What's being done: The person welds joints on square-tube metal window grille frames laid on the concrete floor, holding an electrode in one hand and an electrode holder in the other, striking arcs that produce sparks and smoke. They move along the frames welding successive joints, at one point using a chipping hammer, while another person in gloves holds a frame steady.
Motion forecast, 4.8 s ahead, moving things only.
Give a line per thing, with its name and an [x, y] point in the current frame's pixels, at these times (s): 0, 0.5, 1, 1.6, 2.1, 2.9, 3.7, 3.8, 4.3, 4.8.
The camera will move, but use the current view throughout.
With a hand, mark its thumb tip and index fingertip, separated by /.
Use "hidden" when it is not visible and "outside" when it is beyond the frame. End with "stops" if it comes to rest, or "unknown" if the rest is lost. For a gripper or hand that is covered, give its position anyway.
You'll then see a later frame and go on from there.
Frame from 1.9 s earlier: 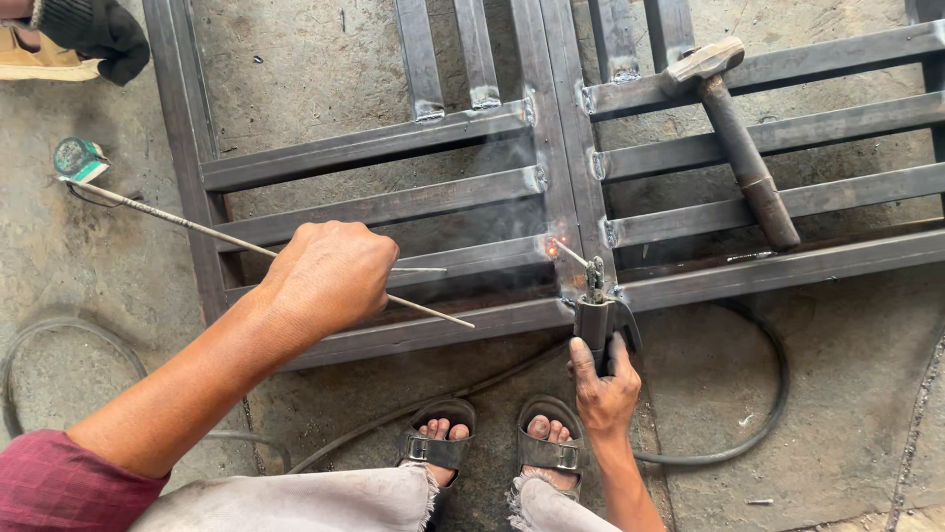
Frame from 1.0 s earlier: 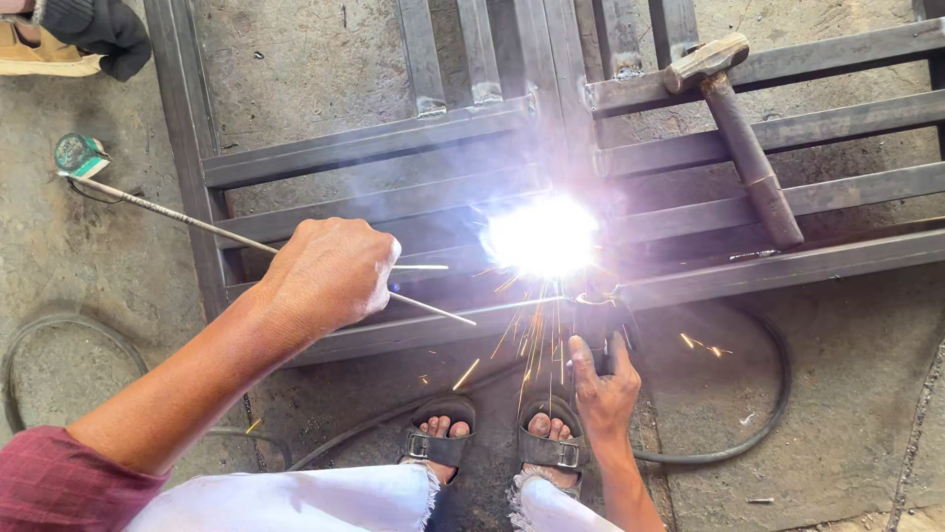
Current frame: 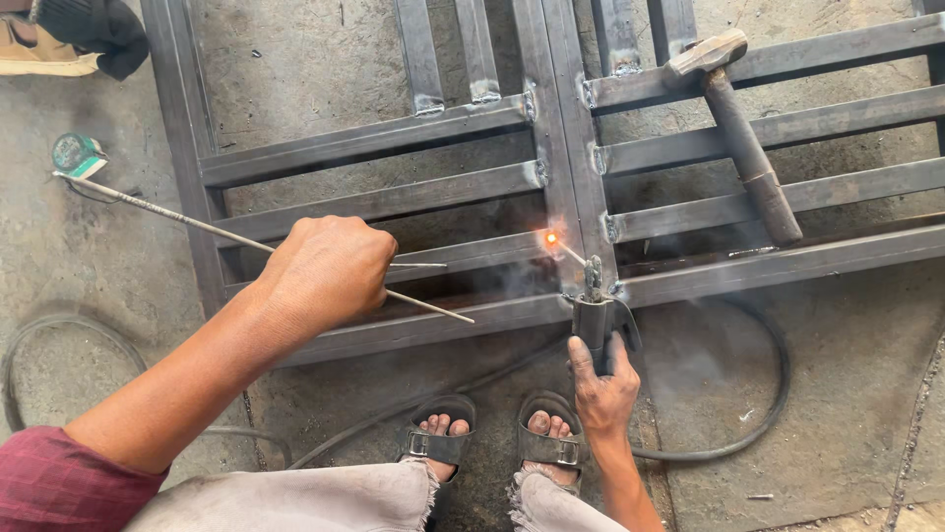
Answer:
black electrode holder with rod stub: [595, 321] [595, 320] [596, 322] [593, 323] [594, 322] [597, 320] [635, 334] [698, 360] [715, 422] [717, 420]
bunch of thin welding rods: [269, 248] [269, 249] [272, 249] [270, 248] [271, 248] [273, 248] [277, 247] [282, 243] [275, 281] [250, 352]
left hand: [364, 282]/[359, 273] [369, 284]/[363, 277] [367, 279]/[360, 274] [367, 279]/[361, 273] [373, 282]/[364, 276] [366, 280]/[362, 272] [372, 277]/[366, 270] [376, 273]/[369, 267] [360, 286]/[353, 290] [330, 329]/[331, 325]
right hand: [574, 340]/[588, 332] [572, 341]/[595, 328] [578, 341]/[595, 331] [575, 343]/[591, 333] [575, 343]/[588, 336] [577, 338]/[590, 328] [607, 354]/[633, 339] [646, 374]/[685, 363] [678, 406]/[724, 382] [755, 262]/[800, 238]

